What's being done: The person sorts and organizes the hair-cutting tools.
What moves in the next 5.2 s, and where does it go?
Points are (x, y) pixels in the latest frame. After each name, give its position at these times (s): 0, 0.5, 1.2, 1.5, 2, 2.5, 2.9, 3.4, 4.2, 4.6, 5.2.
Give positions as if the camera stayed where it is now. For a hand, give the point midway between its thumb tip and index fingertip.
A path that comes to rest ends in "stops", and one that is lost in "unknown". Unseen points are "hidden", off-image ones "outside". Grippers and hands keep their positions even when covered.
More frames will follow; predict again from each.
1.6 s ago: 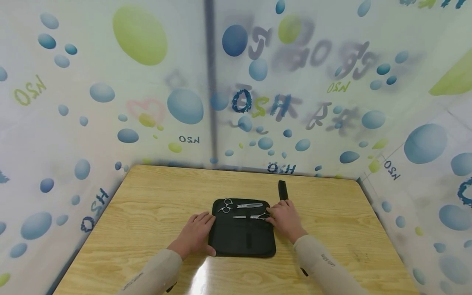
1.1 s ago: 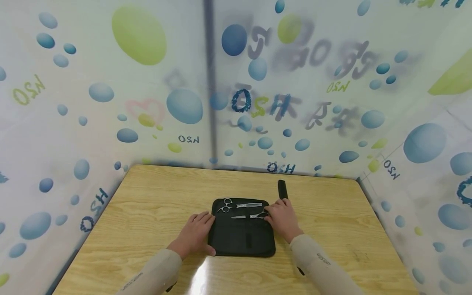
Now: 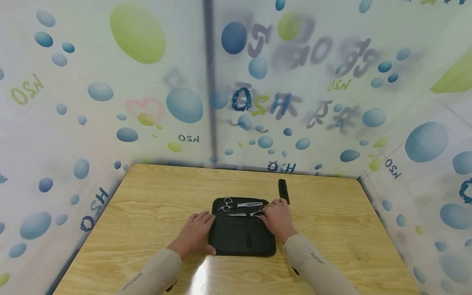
right hand: (257, 214) (255, 215) (252, 216) (251, 216) (251, 216) (250, 215) (248, 215) (248, 215) (248, 214) (250, 215) (260, 209)

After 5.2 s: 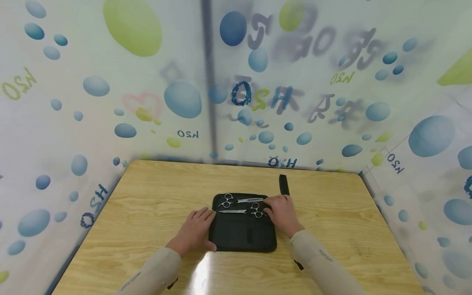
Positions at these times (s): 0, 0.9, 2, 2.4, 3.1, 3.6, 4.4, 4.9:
black comb: (285, 192) (286, 198) (280, 196) (280, 196) (276, 195) (264, 194) (241, 210) (235, 217)
left hand: (212, 231) (213, 220) (209, 219) (209, 218) (212, 212) (218, 210) (224, 206) (224, 211)
right hand: (260, 205) (285, 208) (286, 213) (286, 216) (284, 212) (275, 209) (255, 219) (249, 222)

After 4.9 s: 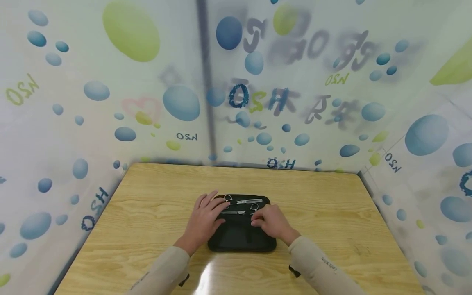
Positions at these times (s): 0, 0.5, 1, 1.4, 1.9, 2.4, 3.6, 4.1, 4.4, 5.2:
black comb: (233, 217) (231, 220) (231, 223) (227, 227) (222, 230) (222, 234) (224, 235) (226, 235) (228, 236) (234, 236)
left hand: (223, 212) (221, 215) (220, 219) (212, 220) (204, 224) (205, 228) (210, 231) (212, 232) (214, 232) (220, 234)
right hand: (248, 222) (245, 224) (245, 221) (256, 209) (264, 221) (265, 228) (264, 229) unknown

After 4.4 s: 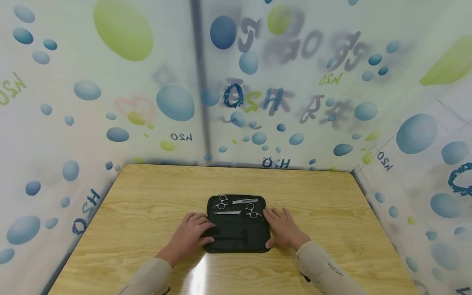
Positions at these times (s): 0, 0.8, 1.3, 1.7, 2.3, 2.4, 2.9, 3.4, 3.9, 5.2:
black comb: (224, 236) (230, 237) (231, 236) (231, 237) (233, 237) (233, 237) (235, 237) (237, 237) stops

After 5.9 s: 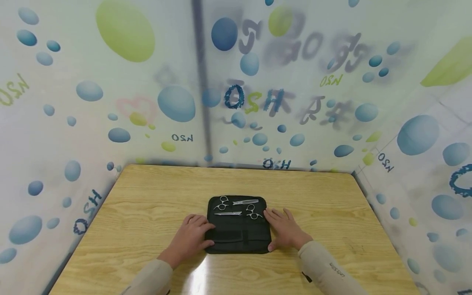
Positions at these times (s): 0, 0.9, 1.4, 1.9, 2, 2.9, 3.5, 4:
silver hair-cutting scissors: (240, 213) (240, 213) (240, 213) (240, 213) (240, 213) (240, 213) (240, 212) (241, 203)
black comb: (240, 238) (241, 239) (240, 239) (240, 238) (240, 238) (240, 238) (240, 238) (242, 222)
black zippered tool case: hidden (238, 225) (237, 225) (238, 224) (238, 224) (238, 224) (239, 222) (240, 214)
left hand: (210, 236) (209, 237) (207, 235) (200, 211) (202, 207) (206, 204) (205, 200) (208, 198)

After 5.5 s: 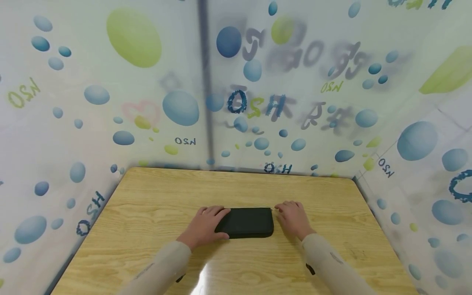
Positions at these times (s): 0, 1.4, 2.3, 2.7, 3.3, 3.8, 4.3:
right hand: (272, 212) (268, 211) (269, 213) (270, 212) (272, 217) (273, 221) (273, 224)

